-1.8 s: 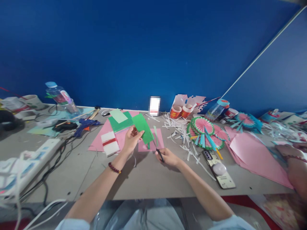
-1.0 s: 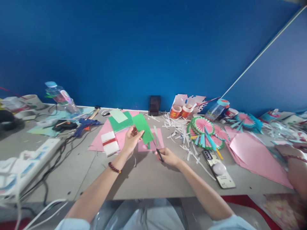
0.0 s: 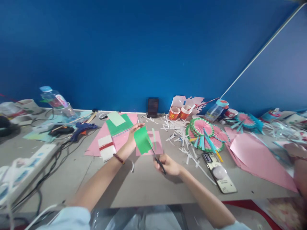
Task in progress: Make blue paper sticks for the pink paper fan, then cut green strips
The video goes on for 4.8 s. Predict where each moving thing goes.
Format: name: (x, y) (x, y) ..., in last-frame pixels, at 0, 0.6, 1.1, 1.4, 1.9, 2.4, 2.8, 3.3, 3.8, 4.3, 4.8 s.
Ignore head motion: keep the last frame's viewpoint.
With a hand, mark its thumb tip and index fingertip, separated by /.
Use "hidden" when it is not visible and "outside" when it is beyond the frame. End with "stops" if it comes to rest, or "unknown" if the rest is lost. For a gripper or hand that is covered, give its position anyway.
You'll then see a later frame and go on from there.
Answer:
green paper piece: (142, 141) (141, 144) (147, 134) (142, 137) (139, 135) (140, 136) stops
right hand: (153, 168)/(162, 172) (153, 173)/(163, 174) (153, 159)/(162, 165) (151, 161)/(160, 167) (152, 159)/(159, 168) stops

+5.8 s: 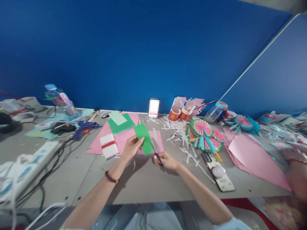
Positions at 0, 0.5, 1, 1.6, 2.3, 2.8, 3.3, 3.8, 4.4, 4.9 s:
green paper piece: (144, 139) (145, 141) (145, 140) (145, 140) (146, 141) (147, 141) (147, 142) (147, 142) (148, 144) (148, 144)
left hand: (145, 138)/(144, 141) (146, 140)/(145, 142) (146, 139)/(145, 142) (146, 139)/(145, 142) (148, 141)/(145, 144) (148, 141)/(145, 144) (148, 141)/(145, 145) (149, 142)/(146, 145) (150, 143)/(147, 147) (150, 144)/(149, 147)

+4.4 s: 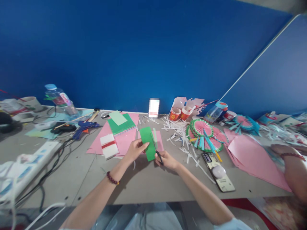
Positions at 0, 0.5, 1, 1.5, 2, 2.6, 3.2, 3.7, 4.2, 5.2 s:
green paper piece: (148, 144) (149, 144) (150, 145) (150, 145) (150, 146) (150, 146) (151, 148) (151, 148) (150, 146) (127, 137)
black-handled scissors: (157, 153) (157, 152) (157, 151) (157, 151) (158, 151) (158, 151) (158, 151) (158, 150) (160, 149) (169, 143)
right hand: (156, 154)/(160, 165) (156, 154)/(160, 164) (156, 153)/(159, 163) (155, 153)/(159, 164) (156, 153)/(158, 163) (157, 152)/(158, 161) (157, 152)/(158, 161) (156, 151)/(159, 162) (157, 149)/(160, 162) (168, 146)/(172, 151)

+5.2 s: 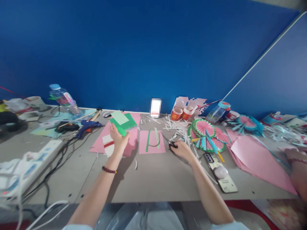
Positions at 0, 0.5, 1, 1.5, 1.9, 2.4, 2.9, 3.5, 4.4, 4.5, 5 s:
green paper piece: (129, 137) (119, 133) stops
black-handled scissors: (170, 143) (170, 144) (168, 143) (155, 149) (159, 141) (169, 138) stops
small pink paper sheet: (152, 142) (153, 140) (152, 141) (150, 138) (150, 138) (151, 140) (152, 141) (150, 138) (149, 135) stops
pale green paper strip: (157, 137) (157, 137) (157, 137) (157, 137) (157, 137) (157, 137) (157, 137) (157, 137) (157, 137) (157, 137) (152, 144)
right hand: (170, 146)/(174, 151) (172, 147)/(175, 150) (168, 148)/(174, 155) (156, 152)/(154, 155) (160, 145)/(158, 147) (169, 140)/(171, 144) (171, 140)/(173, 141) (159, 148)/(156, 143) (162, 147)/(157, 139) (162, 147)/(158, 140) (162, 148)/(157, 142)

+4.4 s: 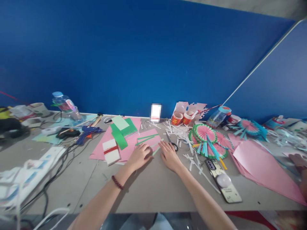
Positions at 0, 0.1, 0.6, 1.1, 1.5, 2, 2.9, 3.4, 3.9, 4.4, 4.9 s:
pale green paper strip: (156, 151) (156, 151) (153, 150) (150, 148) stops
left hand: (152, 157)/(152, 153) (150, 154)/(151, 150) (147, 149)/(147, 144) (140, 145)/(145, 144) (138, 145)/(144, 145) (140, 148)/(145, 146) (139, 147)/(145, 146) (140, 147)/(146, 145) (138, 144)/(140, 142) (136, 143)/(138, 144) (136, 144)/(138, 145)

